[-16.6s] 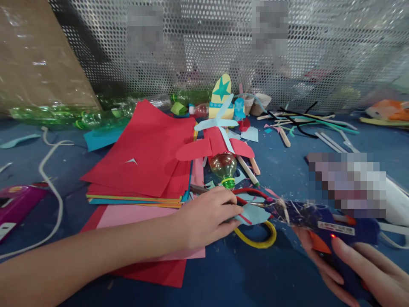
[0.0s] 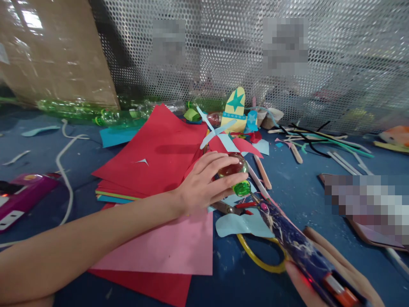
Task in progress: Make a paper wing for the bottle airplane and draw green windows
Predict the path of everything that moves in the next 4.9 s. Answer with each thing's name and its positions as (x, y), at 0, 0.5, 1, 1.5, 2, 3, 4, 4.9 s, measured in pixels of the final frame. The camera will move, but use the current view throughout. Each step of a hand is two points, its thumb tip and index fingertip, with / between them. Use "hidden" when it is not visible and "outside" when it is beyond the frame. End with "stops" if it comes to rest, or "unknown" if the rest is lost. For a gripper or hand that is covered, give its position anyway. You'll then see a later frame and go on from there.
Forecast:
blue hot glue gun: hidden hidden hidden (294, 255) (294, 256) (295, 256) (330, 200) (282, 198)

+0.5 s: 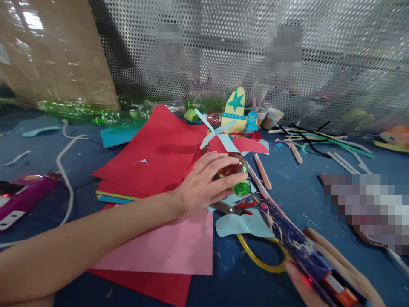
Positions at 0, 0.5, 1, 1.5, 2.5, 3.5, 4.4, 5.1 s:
blue hot glue gun: hidden hidden (293, 255) (294, 256) (295, 256) (330, 200) (281, 198) (281, 198)
light blue paper propeller strip: (244, 224) (244, 224) (244, 224) (244, 224) (244, 224) (244, 224) (248, 229) (240, 210)

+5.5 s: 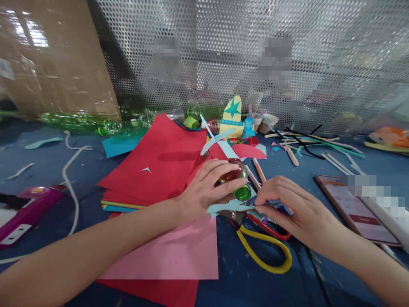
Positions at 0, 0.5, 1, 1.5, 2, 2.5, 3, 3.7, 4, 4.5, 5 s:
blue hot glue gun: (279, 209) (279, 209) (279, 209) (279, 209) (279, 209) hidden hidden (294, 204) (303, 185) (306, 205) (293, 184)
light blue paper propeller strip: (236, 206) (241, 201) (245, 198) (247, 203) (250, 215) (256, 235) (255, 231) (258, 226) (256, 218) (248, 204) (247, 202)
bottle airplane with red paper wings: (227, 159) (228, 157) (229, 157) (230, 159) (231, 165) (237, 174) (237, 174) (236, 172) (235, 165) (230, 158) (231, 158)
left hand: (233, 191)/(244, 183) (236, 196)/(245, 183) (237, 197)/(245, 183) (236, 198)/(247, 187) (235, 202)/(252, 199) (242, 214)/(258, 219) (248, 239)/(255, 213) (239, 212)/(256, 210) (238, 204)/(251, 200) (231, 195)/(244, 185) (228, 193)/(243, 182)
right hand: (259, 203)/(259, 210) (259, 192)/(261, 201) (249, 195)/(257, 193) (243, 206)/(250, 197) (259, 191)/(259, 196) (254, 198)/(252, 196) (252, 195)/(259, 198) (287, 209)/(296, 213) (299, 192)/(304, 193) (306, 213)/(290, 203) (293, 192)/(293, 189)

